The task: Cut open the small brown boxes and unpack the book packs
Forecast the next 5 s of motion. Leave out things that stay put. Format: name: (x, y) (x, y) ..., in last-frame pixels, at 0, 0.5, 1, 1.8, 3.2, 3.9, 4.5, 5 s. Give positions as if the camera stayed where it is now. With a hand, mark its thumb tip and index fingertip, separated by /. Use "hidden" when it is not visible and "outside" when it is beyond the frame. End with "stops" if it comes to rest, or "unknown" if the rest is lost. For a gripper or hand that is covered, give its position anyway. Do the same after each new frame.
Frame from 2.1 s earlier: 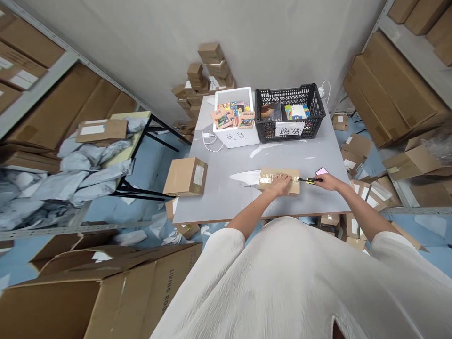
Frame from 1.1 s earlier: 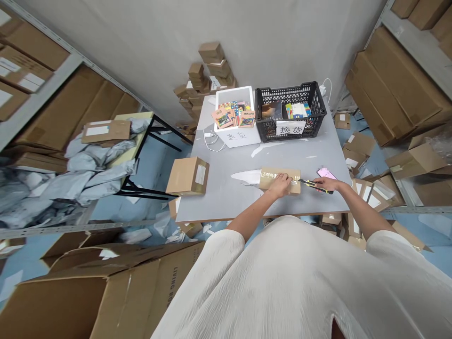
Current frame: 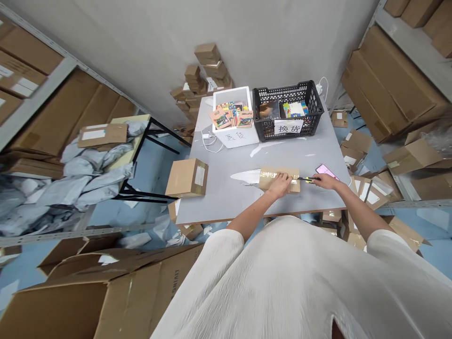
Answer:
black and yellow utility knife: (309, 179) (309, 180) (310, 180) (313, 174) (313, 174) (312, 170) (301, 178) (285, 189)
left hand: (288, 192)/(292, 181) (295, 192)/(295, 180) (294, 192)/(296, 180) (291, 182)/(293, 172) (287, 180)/(288, 170) (274, 185)/(275, 176) (266, 183)/(255, 168) (265, 185)/(264, 174)
right hand: (311, 182)/(314, 184) (307, 183)/(312, 186) (306, 184)/(312, 187) (312, 179)/(313, 182) (310, 183)/(312, 179) (308, 177)/(308, 175) (297, 174)/(298, 165) (291, 168)/(289, 164)

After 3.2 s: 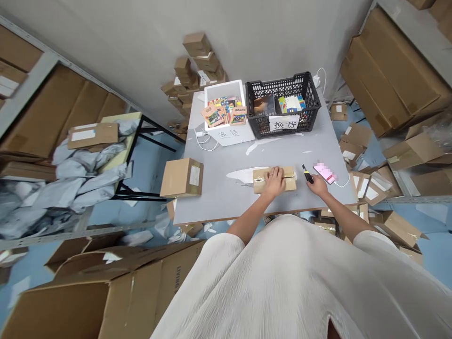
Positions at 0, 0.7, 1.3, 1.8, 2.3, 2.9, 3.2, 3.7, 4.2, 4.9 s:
black and yellow utility knife: (308, 175) (306, 174) (306, 179) (305, 185) stops
left hand: (284, 179)/(284, 169) (270, 185)/(271, 176) (262, 183)/(250, 167) (261, 185)/(259, 173) (262, 194)/(266, 188) (260, 196)/(262, 179) (262, 195)/(257, 170) stops
right hand: (307, 182)/(309, 177) (305, 175)/(306, 173) (293, 173)/(294, 164) (288, 167)/(286, 162) (288, 171)/(286, 162) (282, 175)/(284, 163) (280, 178)/(284, 162) (301, 175)/(307, 161) (284, 172)/(276, 165) (269, 190)/(264, 187)

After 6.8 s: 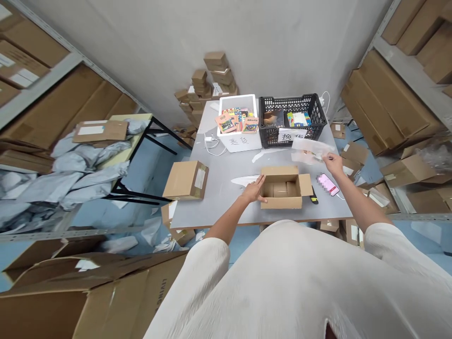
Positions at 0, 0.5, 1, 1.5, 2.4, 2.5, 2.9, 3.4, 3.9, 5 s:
small brown cardboard box: (281, 187) (280, 188) (279, 187) (281, 184) (277, 172) (270, 170) (240, 170) (225, 172) stops
peach-colored book pack: (308, 154) (308, 171) (310, 172) stops
translucent white wrapping bag: (312, 152) (311, 168) (312, 170) stops
left hand: (268, 202)/(266, 176) (264, 202)/(266, 177) (264, 202)/(266, 177) (263, 189)/(252, 173) (262, 183)/(261, 172) (257, 181)/(254, 169) (231, 181)/(226, 171) (219, 183)/(217, 175) (251, 179)/(253, 171) (296, 182)/(296, 177)
right hand: (322, 156)/(324, 161) (317, 175)/(318, 177) unknown

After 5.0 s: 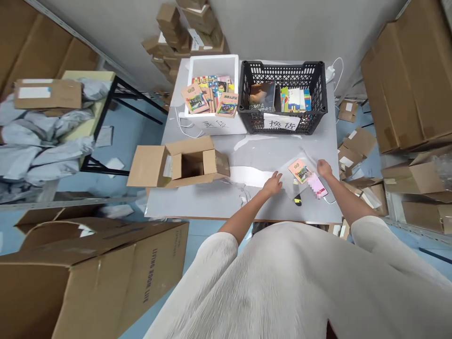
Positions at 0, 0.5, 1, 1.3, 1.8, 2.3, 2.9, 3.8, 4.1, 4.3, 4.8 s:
peach-colored book pack: (300, 170) (297, 172) (295, 172) (291, 171) (264, 177) (257, 183) (251, 180) (255, 185) stops
translucent white wrapping bag: (300, 171) (295, 172) (294, 173) (288, 173) (266, 174) (269, 181) (268, 182) (260, 167) (240, 168) (221, 171) (197, 170)
left hand: (280, 183)/(282, 175) (286, 181)/(287, 175) (279, 181)/(281, 176) (269, 178)/(272, 174) (255, 182)/(256, 179) (244, 188)/(246, 183) (254, 187)/(258, 184) (261, 176)/(260, 166) (238, 176)/(242, 172) (218, 175)/(223, 171) (189, 173)/(195, 171)
right hand: (318, 164)/(317, 161) (306, 170)/(305, 168) (304, 171)/(303, 169) (298, 169)/(297, 169) (267, 179)/(268, 178) (274, 188)/(277, 179) (277, 186)/(277, 183) (263, 181)/(260, 177) (241, 173)/(239, 163) (220, 171)/(219, 168) (201, 170)/(200, 169)

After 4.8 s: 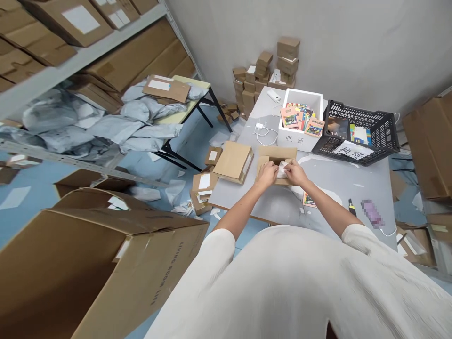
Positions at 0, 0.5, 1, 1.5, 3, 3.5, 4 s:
peach-colored book pack: (309, 199) (309, 199) (309, 199) (311, 196) (319, 198) (322, 192) (329, 188)
left hand: (278, 171)/(280, 171) (274, 171)/(278, 171) (313, 178)/(318, 178) (311, 195)/(313, 191) (321, 197)/(319, 197) (326, 186)/(322, 188) unknown
right hand: (286, 171)/(283, 170) (283, 172)/(276, 170) (318, 174)/(313, 172) (324, 198)/(321, 195) (323, 198)/(322, 198) (329, 195)/(328, 191) (334, 193)/(335, 195)

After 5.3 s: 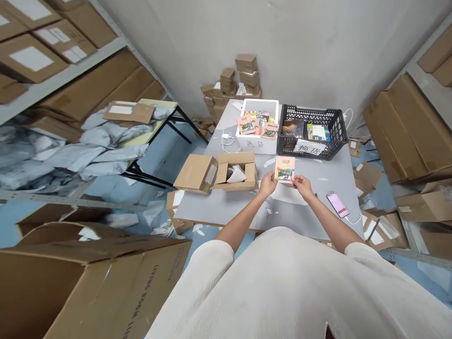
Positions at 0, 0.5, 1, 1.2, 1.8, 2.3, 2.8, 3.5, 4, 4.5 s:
peach-colored book pack: (285, 169) (271, 159) (261, 140) (263, 134) (261, 126) stops
left hand: (277, 179)/(277, 172) (263, 168)/(266, 164) (254, 151)/(257, 148) (255, 143)/(259, 141) (255, 144)/(261, 137) (249, 148)/(255, 143) (231, 163)/(237, 157) (228, 186)/(226, 176) (221, 178)/(214, 173) (222, 191)/(220, 180)
right hand: (290, 179)/(292, 179) (278, 166)/(278, 163) (268, 152)/(266, 150) (269, 145)/(268, 143) (270, 138)/(269, 137) (267, 147)/(265, 145) (262, 174)/(258, 172) (258, 188)/(252, 176) (251, 182)/(252, 179) (254, 181)/(256, 182)

